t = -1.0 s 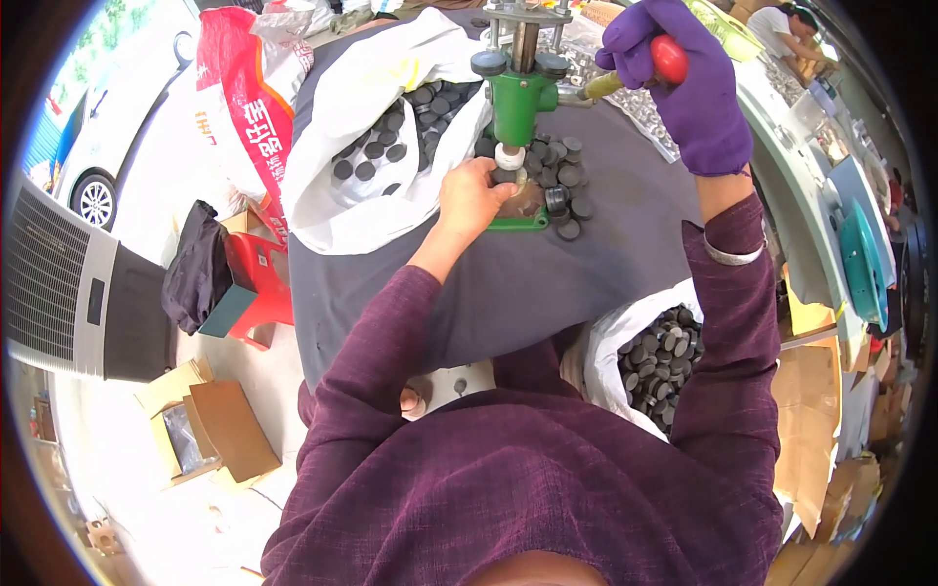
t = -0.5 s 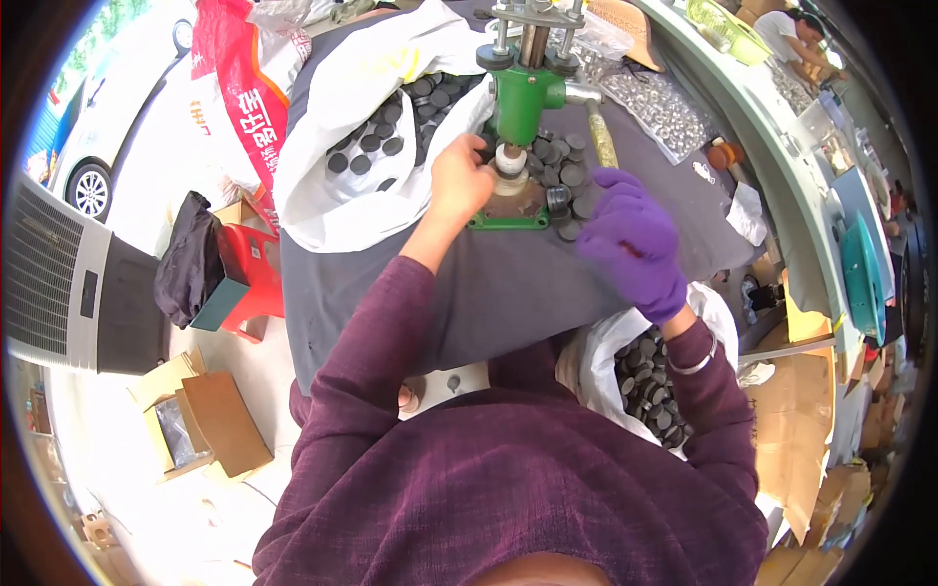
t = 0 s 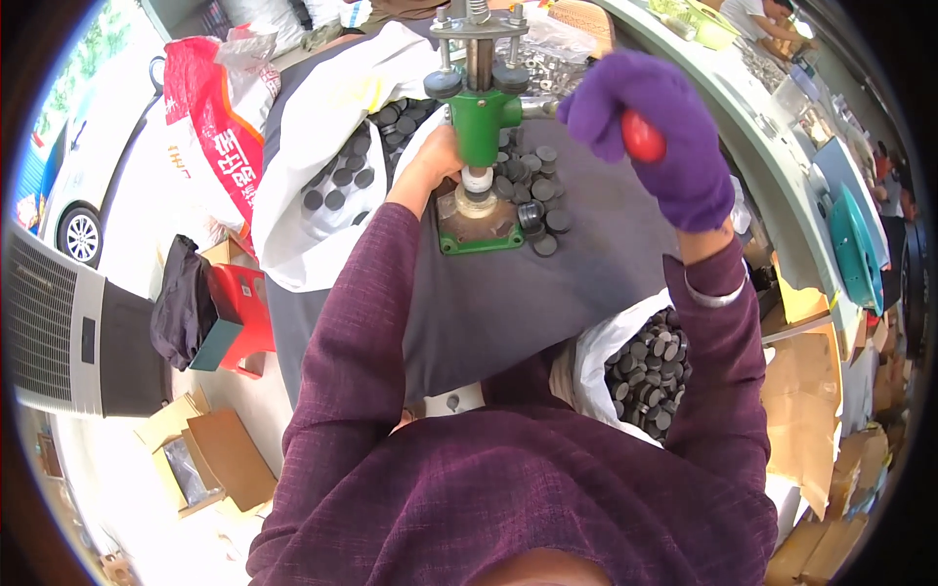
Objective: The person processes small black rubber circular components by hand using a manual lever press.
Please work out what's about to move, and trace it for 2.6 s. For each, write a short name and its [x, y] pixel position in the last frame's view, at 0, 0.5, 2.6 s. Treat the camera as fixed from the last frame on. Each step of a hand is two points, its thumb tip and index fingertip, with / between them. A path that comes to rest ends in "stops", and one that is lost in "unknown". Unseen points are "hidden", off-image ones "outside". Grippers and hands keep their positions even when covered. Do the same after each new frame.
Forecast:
press lever with red knob: [604, 123] [606, 102] [523, 46]
pile of black rubber discs: [532, 190] [532, 190] [555, 204]
left hand: [479, 153]/[478, 138] [506, 144]/[516, 146] [595, 269]/[596, 221]
right hand: [623, 73]/[596, 113] [636, 37]/[586, 63] [567, 177]/[553, 162]

